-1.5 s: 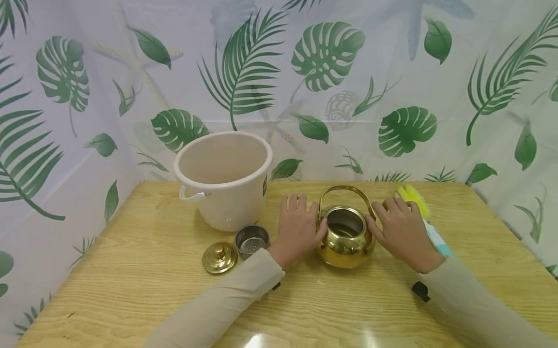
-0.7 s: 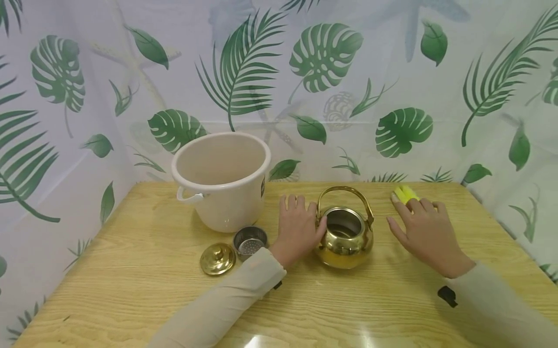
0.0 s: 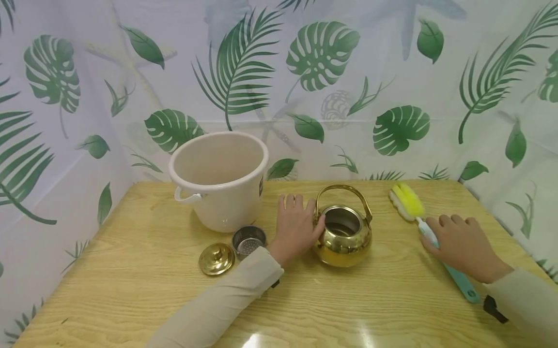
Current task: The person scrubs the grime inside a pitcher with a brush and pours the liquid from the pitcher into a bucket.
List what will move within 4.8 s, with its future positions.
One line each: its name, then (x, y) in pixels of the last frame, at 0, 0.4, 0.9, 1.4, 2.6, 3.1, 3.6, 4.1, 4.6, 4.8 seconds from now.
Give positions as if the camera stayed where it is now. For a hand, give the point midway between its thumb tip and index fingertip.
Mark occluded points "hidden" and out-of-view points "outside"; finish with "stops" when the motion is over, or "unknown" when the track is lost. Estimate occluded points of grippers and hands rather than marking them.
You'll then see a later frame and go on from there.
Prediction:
yellow sponge brush with light blue handle: (431, 237) (430, 236) (432, 233) (444, 223) (457, 212) (464, 205) (472, 186) (465, 175) (452, 172) (441, 177)
right hand: (423, 225) (430, 238) (434, 240) (445, 230) (457, 213) (465, 205) (476, 188) (473, 177) (456, 175) (442, 177)

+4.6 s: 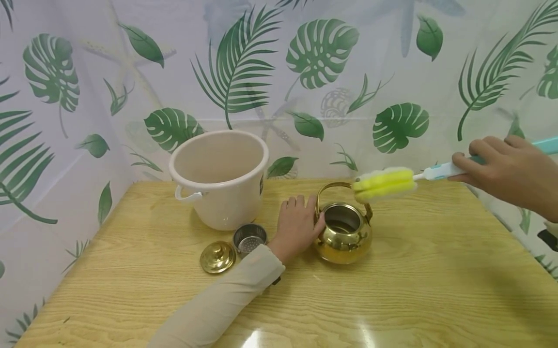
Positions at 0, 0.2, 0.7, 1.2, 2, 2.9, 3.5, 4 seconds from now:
yellow sponge brush with light blue handle: (452, 169) (440, 174) (414, 174) (391, 176) (357, 189) (350, 185) (360, 187) (359, 188)
right hand: (456, 172) (441, 174) (413, 174) (391, 177) (359, 193) (352, 182) (361, 186) (361, 193)

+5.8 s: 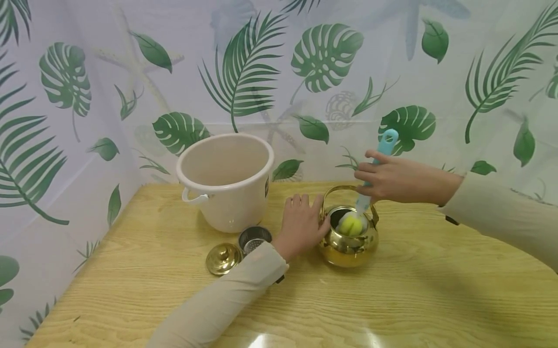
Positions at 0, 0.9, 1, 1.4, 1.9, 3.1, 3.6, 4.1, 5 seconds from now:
yellow sponge brush with light blue handle: (368, 189) (372, 196) (374, 196) (378, 199) (371, 197) (367, 188) (368, 192) (371, 194) (366, 196)

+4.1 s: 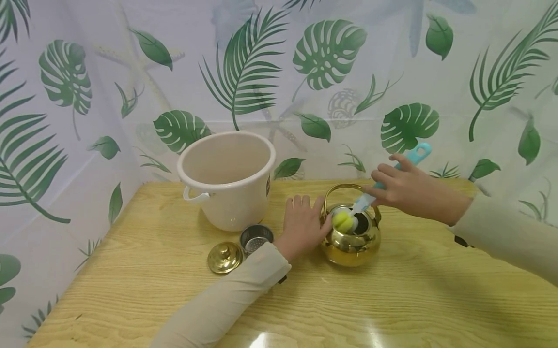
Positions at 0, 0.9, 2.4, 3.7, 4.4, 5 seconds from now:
yellow sponge brush with light blue handle: (374, 193) (368, 195) (366, 191) (366, 194) (360, 192) (368, 190)
right hand: (370, 194) (370, 185) (367, 194) (366, 182) (365, 183) (370, 197)

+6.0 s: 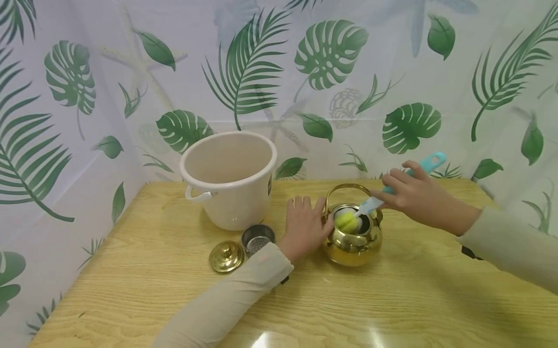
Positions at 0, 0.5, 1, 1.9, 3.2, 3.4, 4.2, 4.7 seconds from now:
yellow sponge brush with light blue handle: (383, 197) (374, 196) (361, 191) (371, 190) (373, 192) (372, 193) (361, 191) (364, 185)
right hand: (377, 195) (374, 189) (366, 182) (372, 196) (370, 190) (373, 186) (367, 183) (367, 192)

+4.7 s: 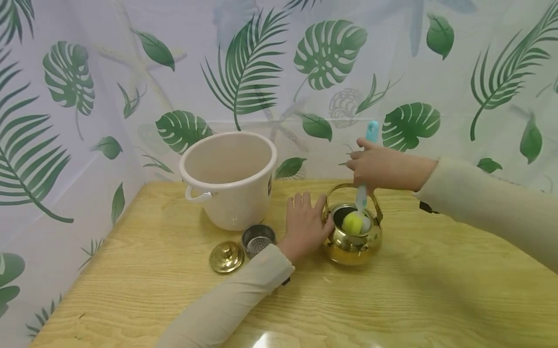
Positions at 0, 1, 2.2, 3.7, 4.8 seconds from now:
yellow sponge brush with light blue handle: (364, 185) (378, 193) (368, 195) (374, 191) (375, 199)

